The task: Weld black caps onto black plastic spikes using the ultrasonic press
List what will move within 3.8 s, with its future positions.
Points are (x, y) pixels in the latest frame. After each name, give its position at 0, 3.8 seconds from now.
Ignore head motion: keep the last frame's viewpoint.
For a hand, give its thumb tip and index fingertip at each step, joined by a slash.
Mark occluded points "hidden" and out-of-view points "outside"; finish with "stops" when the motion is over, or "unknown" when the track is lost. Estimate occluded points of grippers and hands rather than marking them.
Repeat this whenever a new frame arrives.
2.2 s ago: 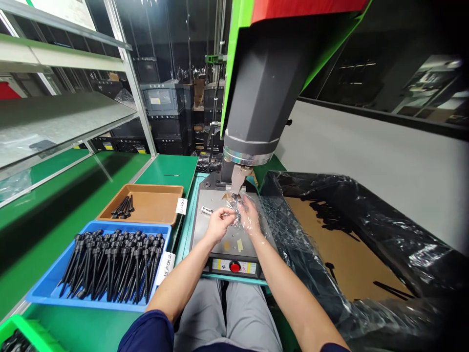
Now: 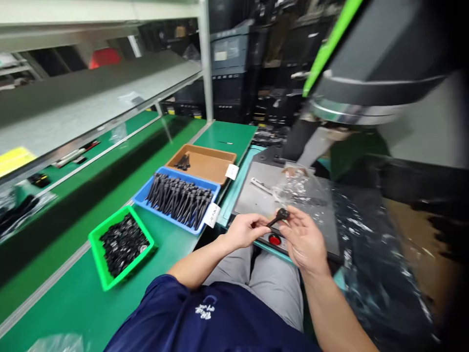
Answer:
black plastic spike with cap: (278, 217) (421, 300)
left hand: (269, 230)/(269, 225) (171, 204)/(167, 197)
right hand: (280, 224)/(288, 210) (404, 296)/(386, 286)

